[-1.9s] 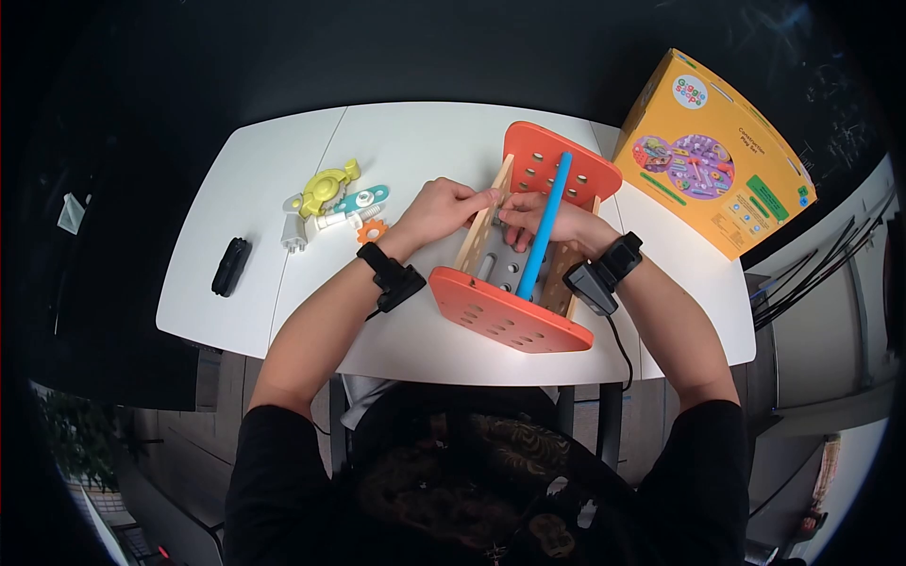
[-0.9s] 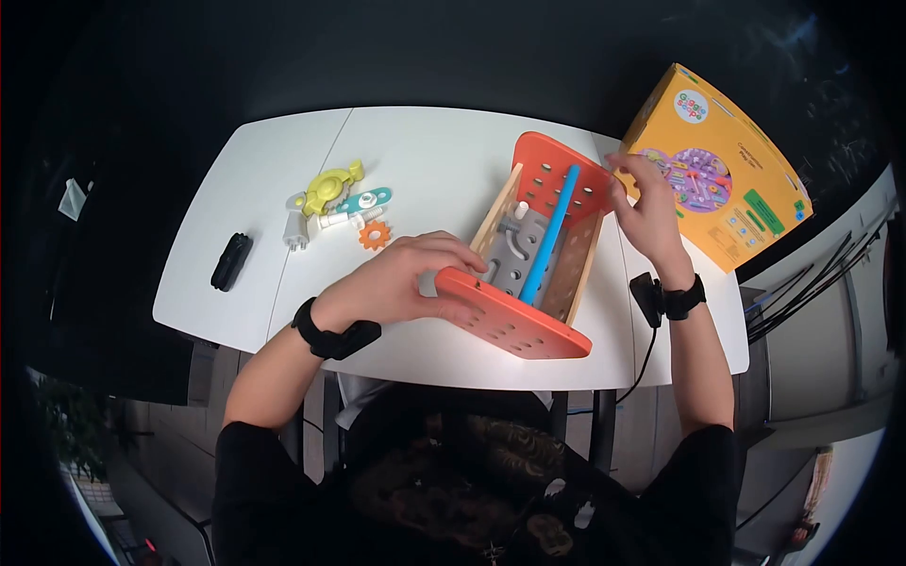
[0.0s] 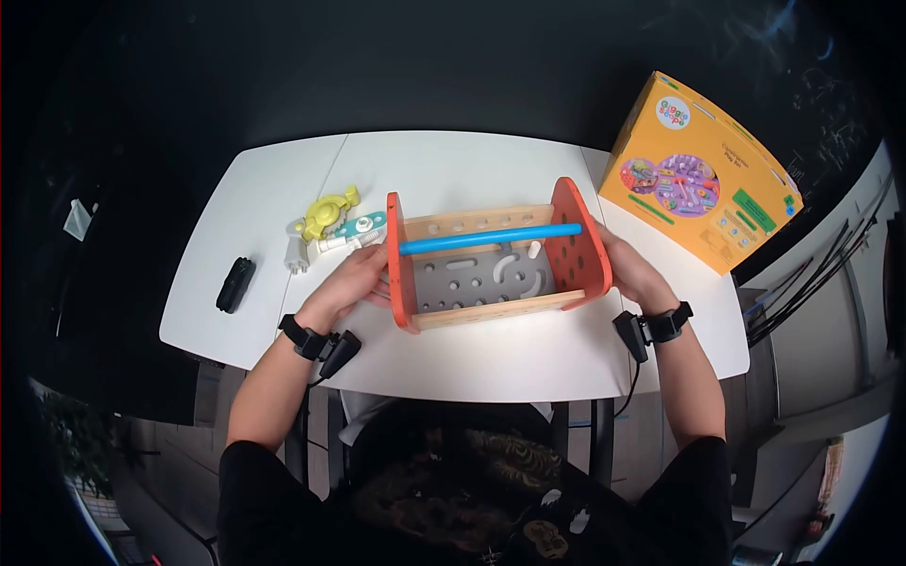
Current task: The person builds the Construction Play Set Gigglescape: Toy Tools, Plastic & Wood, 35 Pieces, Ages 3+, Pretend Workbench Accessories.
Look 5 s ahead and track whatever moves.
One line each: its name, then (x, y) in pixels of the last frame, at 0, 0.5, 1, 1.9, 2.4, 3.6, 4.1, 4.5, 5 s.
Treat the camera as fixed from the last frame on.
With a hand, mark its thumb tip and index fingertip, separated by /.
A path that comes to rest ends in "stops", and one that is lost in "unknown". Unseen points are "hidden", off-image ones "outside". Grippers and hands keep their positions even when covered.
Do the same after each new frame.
wooden toy toolbox with red ends: (495, 263) (500, 235) (503, 214) stops
orange gear: (369, 256) (369, 256) (369, 256) (369, 256) (369, 256) (366, 259) (359, 273) (357, 242) (365, 251)
white toy bolt: (330, 245) (330, 245) (330, 245) (330, 245) hidden hidden (340, 265) (335, 249) (357, 257)
left hand: (393, 239)/(408, 254) (386, 190)/(419, 215) (380, 177)/(409, 168) (387, 194)/(413, 184) (374, 211)/(390, 206) (314, 246)/(315, 246) (333, 272)/(334, 261) (341, 254)/(334, 240) (371, 265)/(355, 235)
right hand: (592, 215)/(570, 224) (614, 187)/(580, 193) (611, 193)/(594, 171) (587, 240)/(604, 190) (587, 241)/(599, 190) (379, 282)/(381, 260) (375, 284)/(370, 268) (358, 239)/(362, 240) (381, 243)/(382, 221)

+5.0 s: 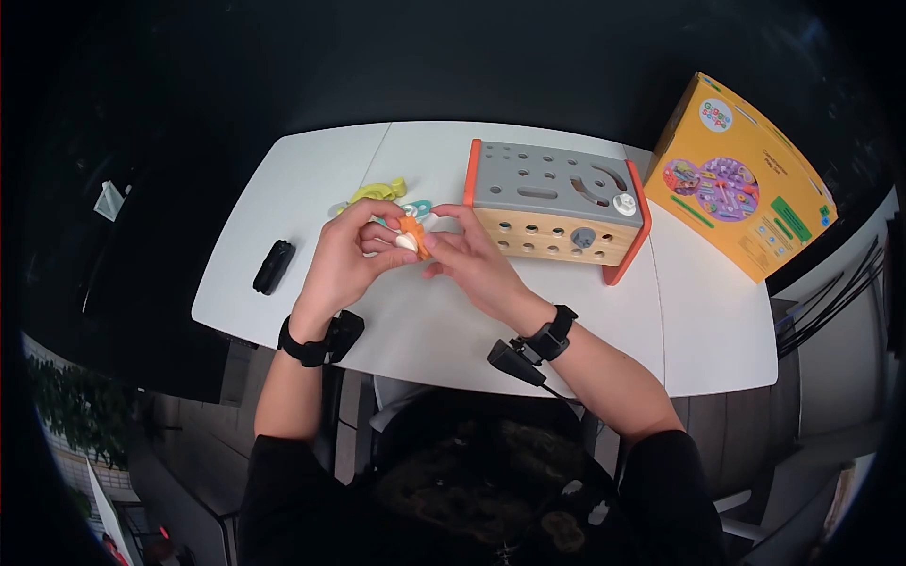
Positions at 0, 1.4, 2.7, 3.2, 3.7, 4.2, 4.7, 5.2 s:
orange gear: (413, 236) (537, 252) (537, 243) stops
white toy bolt: (405, 242) (536, 247) stops
yellow-green toy circular saw: (374, 194) (374, 194) (374, 194) (366, 205) (396, 146) (482, 111) (496, 140) (510, 145)
left hand: (419, 251)/(404, 220) (529, 262)/(537, 211) (468, 190)/(467, 167) (338, 230)/(336, 200) (368, 178)/(360, 145) (464, 132)/(460, 89) (468, 150)/(472, 109) (457, 170)/(455, 130)
right hand: (430, 229)/(430, 208) (538, 263)/(541, 243) (576, 248)/(574, 225) (616, 200)/(611, 180) (622, 200)/(611, 187) stops

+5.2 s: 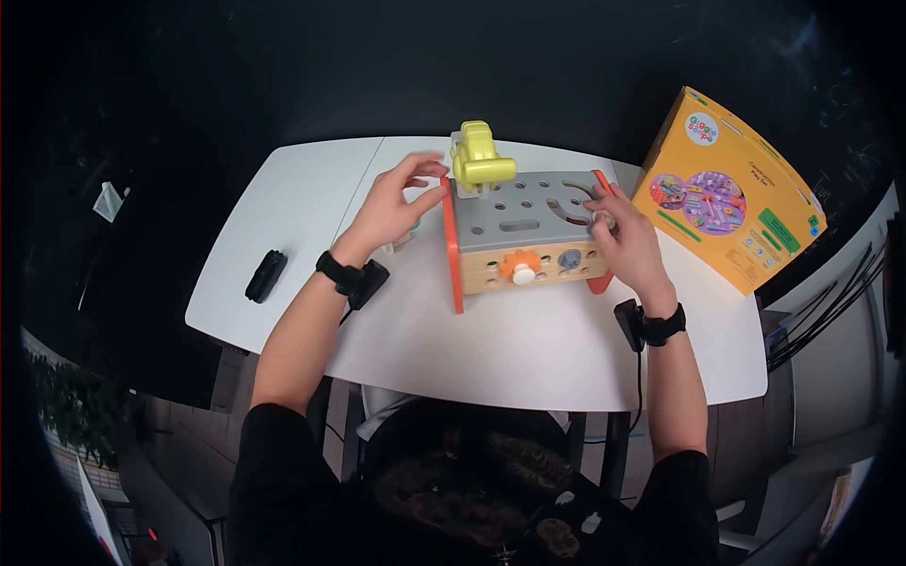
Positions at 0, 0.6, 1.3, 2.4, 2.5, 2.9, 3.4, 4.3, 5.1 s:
white toy bolt: (402, 242) (393, 243) (434, 224) hidden hidden hidden (455, 244) stops
white toy nut: (396, 227) (396, 227) (396, 227) (396, 227) (396, 227) (396, 227) (396, 227) hidden (492, 209)
left hand: (443, 186)/(442, 146) (384, 249)/(385, 237) (422, 232)/(427, 213) (480, 264)/(448, 187) (482, 250)/(441, 177) (462, 191)/(445, 187) (453, 186)/(459, 211) (398, 226)/(406, 218) (475, 231)/(480, 214)
right hand: (601, 214)/(591, 203) (610, 199)/(614, 196) (611, 197)/(612, 197) (620, 209)/(612, 230) (617, 203)/(614, 233) (606, 181)/(614, 216) (609, 198)/(604, 210) (592, 227)/(592, 209) (494, 216)/(483, 198)

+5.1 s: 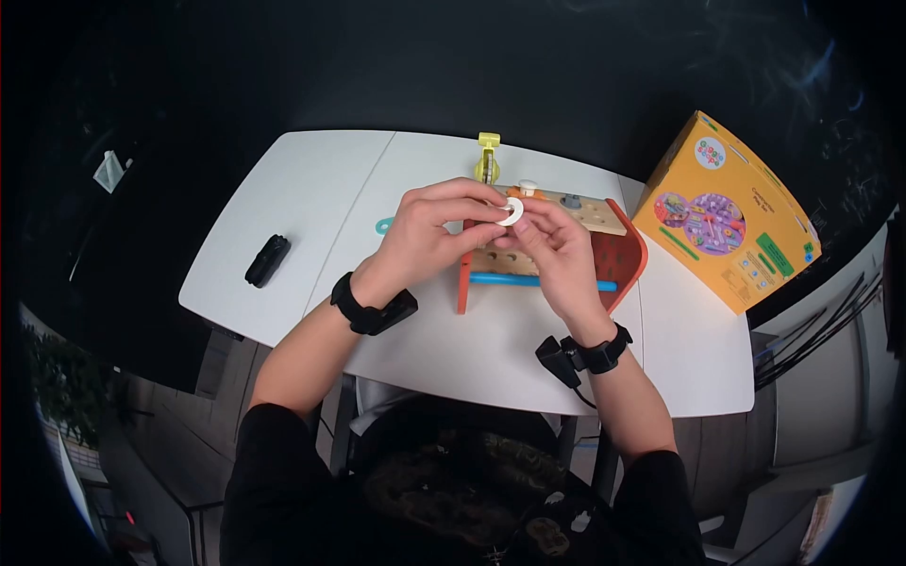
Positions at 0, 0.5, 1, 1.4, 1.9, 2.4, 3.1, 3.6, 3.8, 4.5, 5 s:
white toy nut: (510, 211) (503, 252) (490, 245) stops
left hand: (496, 230)/(504, 213) (447, 217)/(452, 212) (449, 241)/(453, 233) stops
right hand: (517, 217)/(505, 199) (506, 254)/(508, 245) (497, 245)/(493, 229) (493, 243)/(491, 233) (496, 246)/(494, 239) (493, 245)/(491, 235) (492, 245)/(491, 236) (492, 247)/(491, 236) (495, 249)/(492, 241) stops

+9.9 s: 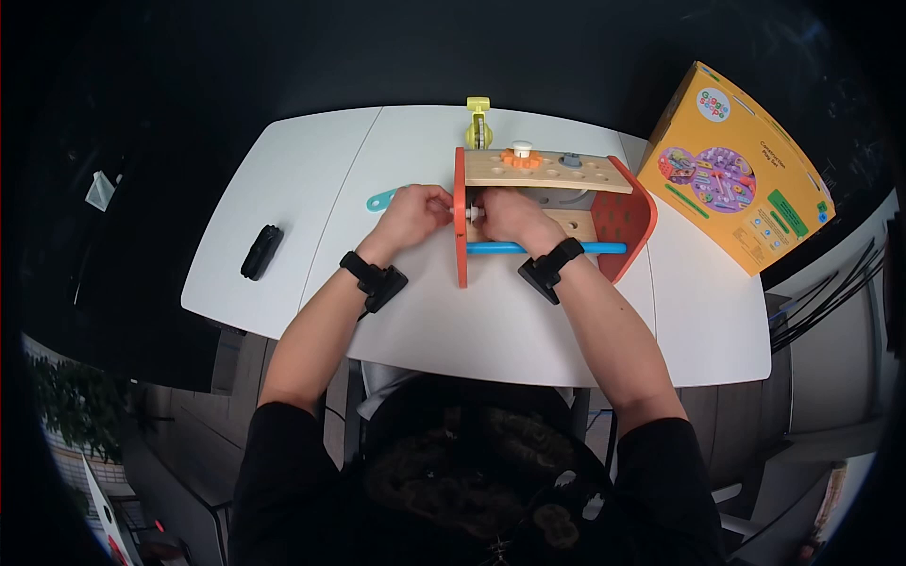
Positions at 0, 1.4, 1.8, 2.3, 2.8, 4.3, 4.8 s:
left hand: (446, 213)/(451, 204) (445, 214)/(451, 205) (445, 213)/(450, 205) (447, 214)/(451, 205) (446, 214)/(450, 205) (446, 214)/(451, 204) (437, 159)/(444, 186)
right hand: (486, 217)/(484, 206) (481, 224)/(479, 208) (482, 215)/(478, 199) (483, 220)/(480, 203) (486, 223)/(482, 206) (481, 212)/(479, 203) (647, 177)/(654, 162)

